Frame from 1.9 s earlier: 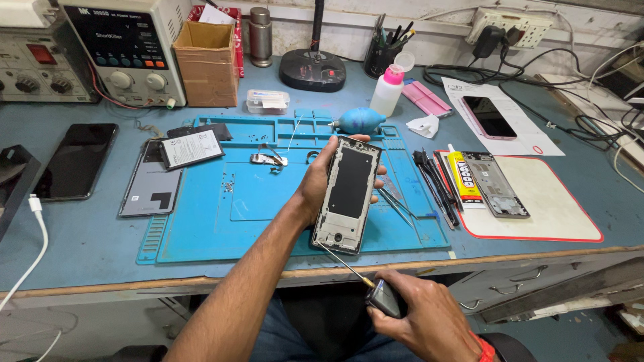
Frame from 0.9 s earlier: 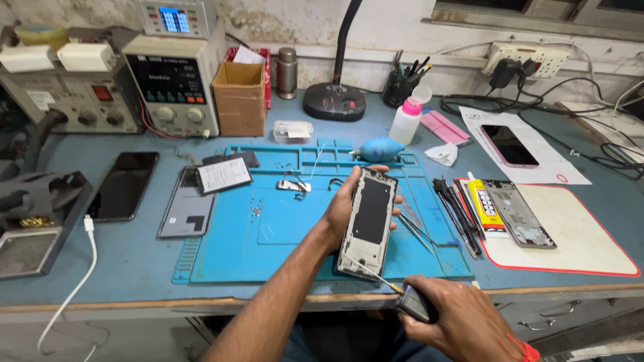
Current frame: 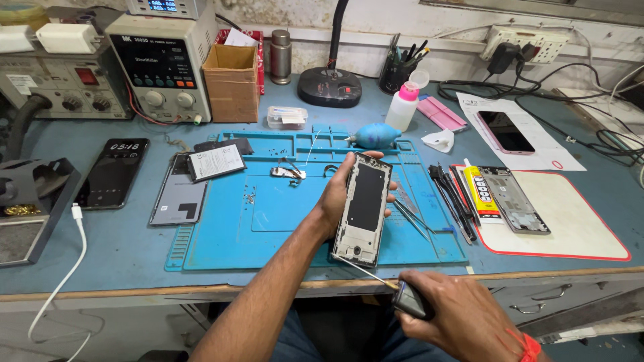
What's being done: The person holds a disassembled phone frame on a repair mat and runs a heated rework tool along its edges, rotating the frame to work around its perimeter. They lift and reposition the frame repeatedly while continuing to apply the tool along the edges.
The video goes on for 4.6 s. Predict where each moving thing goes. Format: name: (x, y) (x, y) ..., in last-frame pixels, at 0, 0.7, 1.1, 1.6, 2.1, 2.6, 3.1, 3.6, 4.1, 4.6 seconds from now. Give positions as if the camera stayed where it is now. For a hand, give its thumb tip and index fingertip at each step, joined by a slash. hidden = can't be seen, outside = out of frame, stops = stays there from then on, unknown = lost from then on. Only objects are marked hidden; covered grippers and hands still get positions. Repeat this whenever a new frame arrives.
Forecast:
disassembled phone frame with black centre panel: (362, 209) (362, 209) (364, 208) (362, 209) (357, 201) (349, 209) stops
black handheld rework tool with thin metal tip: (404, 297) (404, 291) (413, 298) (395, 309) (424, 315) (434, 322) (434, 324) (426, 326) stops
left hand: (350, 152)/(384, 156) (349, 150)/(383, 156) (349, 151)/(383, 155) (346, 150)/(382, 153) (331, 146)/(367, 140) (313, 164)/(351, 150) (312, 164)/(348, 150) stops
right hand: (401, 316)/(400, 272) (403, 313)/(400, 270) (409, 319)/(405, 273) (391, 328)/(389, 289) (412, 330)/(422, 292) (418, 332)/(431, 301) (418, 333)/(432, 302) (411, 337)/(424, 307) (414, 335)/(428, 306) (411, 338)/(424, 309)

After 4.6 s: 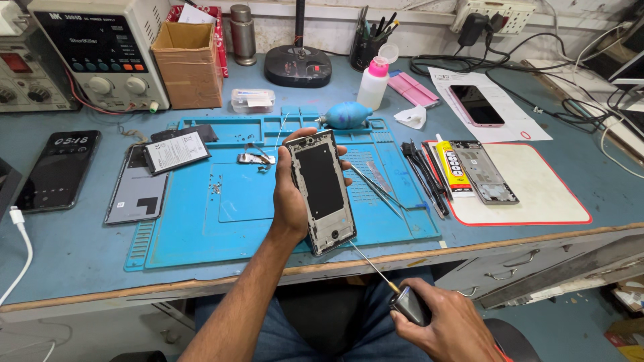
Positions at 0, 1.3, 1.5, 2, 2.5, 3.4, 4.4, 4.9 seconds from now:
black handheld rework tool with thin metal tip: (406, 302) (405, 300) (401, 302) (398, 305) (396, 307) (385, 311) (405, 300) (396, 308)
right hand: (392, 314)/(403, 285) (390, 313)/(403, 282) (387, 316)/(399, 284) (383, 318)/(395, 288) (381, 320)/(394, 289) (373, 326)/(381, 299) (388, 313)/(399, 282) (379, 320)/(391, 289)

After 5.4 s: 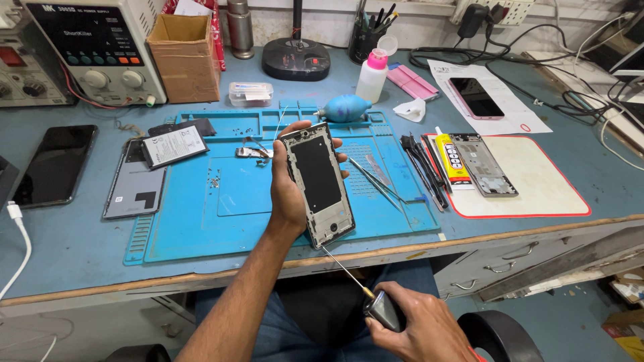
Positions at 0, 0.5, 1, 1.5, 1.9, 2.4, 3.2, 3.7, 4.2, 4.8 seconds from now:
disassembled phone frame with black centre panel: (317, 185) (319, 186) (317, 188) (317, 187) (314, 185) (312, 192) (317, 222) (318, 226) (319, 219) (317, 219)
black handheld rework tool with thin metal tip: (381, 307) (384, 306) (381, 307) (386, 304) (407, 280) (415, 276) (426, 284) (436, 282) (446, 279) (447, 284)
left hand: (274, 142)/(311, 125) (274, 143)/(311, 125) (273, 146)/(309, 128) (274, 146)/(308, 129) (264, 153)/(283, 134) (262, 184)/(261, 152) (309, 218)/(299, 195) (315, 215)/(316, 198) (320, 208)/(320, 193) (319, 207)/(319, 190)
right hand: (368, 322)/(376, 291) (370, 321)/(377, 287) (373, 325)/(378, 286) (377, 320)/(383, 283) (390, 292)/(401, 258) (399, 288)/(410, 258) (411, 295)/(422, 266) (424, 296)/(432, 263) (438, 296)/(443, 260) (441, 304)/(445, 265)

